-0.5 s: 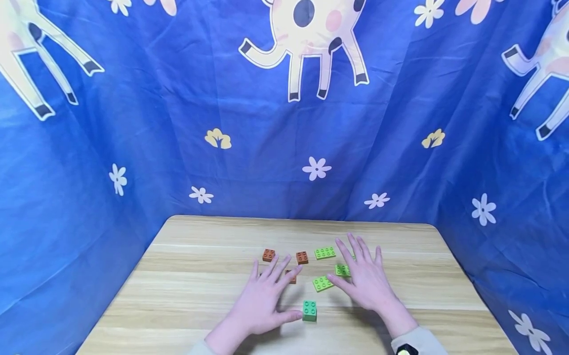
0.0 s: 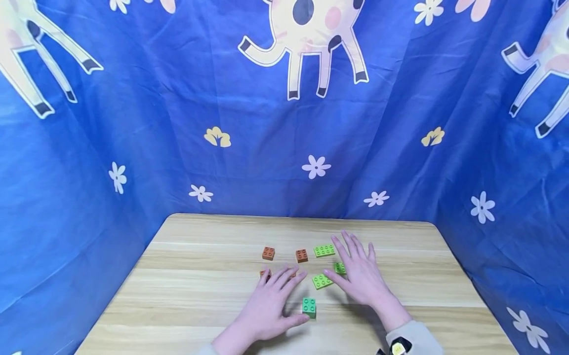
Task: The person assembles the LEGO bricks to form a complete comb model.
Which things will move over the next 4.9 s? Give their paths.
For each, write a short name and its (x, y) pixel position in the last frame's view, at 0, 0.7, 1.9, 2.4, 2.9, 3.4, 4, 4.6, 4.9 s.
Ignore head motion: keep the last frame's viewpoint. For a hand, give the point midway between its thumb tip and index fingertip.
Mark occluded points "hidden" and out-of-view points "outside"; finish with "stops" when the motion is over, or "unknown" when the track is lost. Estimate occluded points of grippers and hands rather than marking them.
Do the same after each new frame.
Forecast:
left hand: (293, 295) (299, 300) (301, 309) (300, 312) stops
right hand: (314, 254) (309, 251) (302, 248) (297, 249) (295, 250) (292, 251) (289, 252) (285, 255) (285, 255)

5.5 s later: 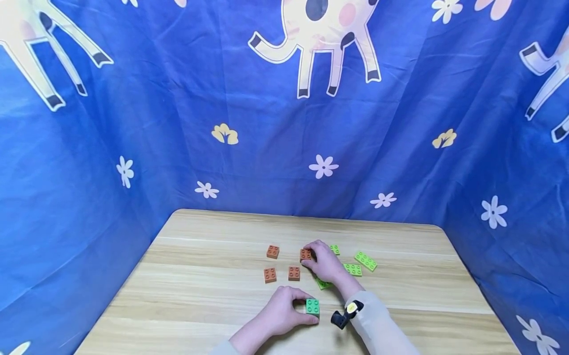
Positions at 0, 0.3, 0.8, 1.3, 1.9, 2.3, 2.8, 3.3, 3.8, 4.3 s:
brown 2x2 LEGO brick: (306, 254) (305, 252) (308, 251) (313, 250) (318, 253) (320, 255) (321, 261) (321, 266) (321, 274) (320, 278)
right hand: (287, 255) (286, 254) (289, 252) (294, 252) (299, 255) (301, 257) (301, 262) (301, 268) (301, 276) (300, 281)

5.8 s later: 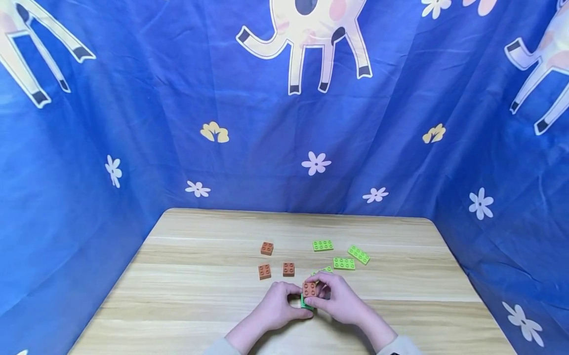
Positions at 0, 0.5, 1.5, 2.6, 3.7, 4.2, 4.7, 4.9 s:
right hand: (289, 294) (289, 300) (289, 304) (289, 305) (302, 298) (305, 294) (309, 283) (309, 280)

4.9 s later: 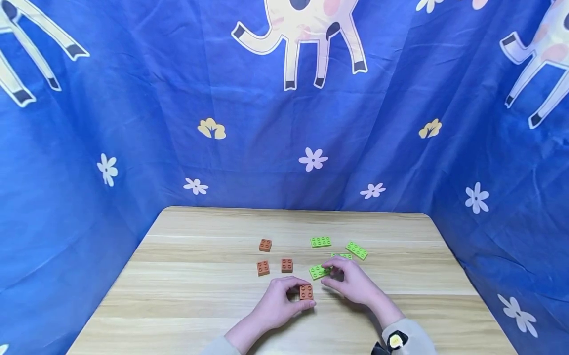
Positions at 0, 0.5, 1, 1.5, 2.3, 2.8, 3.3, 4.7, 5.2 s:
lime green 2x4 LEGO plate: (319, 271) (319, 271) (320, 270) (321, 269) (322, 264) (319, 269) (316, 277) (312, 289) (313, 289)
right hand: (307, 275) (308, 272) (308, 270) (307, 270) (308, 266) (304, 270) (301, 278) (297, 291) (297, 293)

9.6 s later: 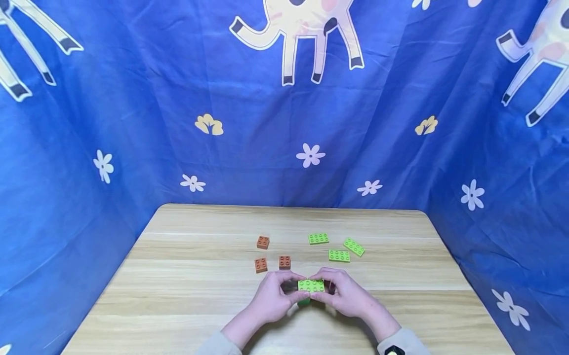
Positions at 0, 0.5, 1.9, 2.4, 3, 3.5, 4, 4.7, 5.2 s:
brown 2x2 LEGO brick: (260, 265) (260, 265) (260, 265) (260, 264) (260, 262) (262, 258) (271, 257) (286, 265) (299, 275)
left hand: (294, 289) (294, 289) (253, 262) (251, 263) (251, 262) (252, 256) (262, 256) (278, 267) (291, 277)

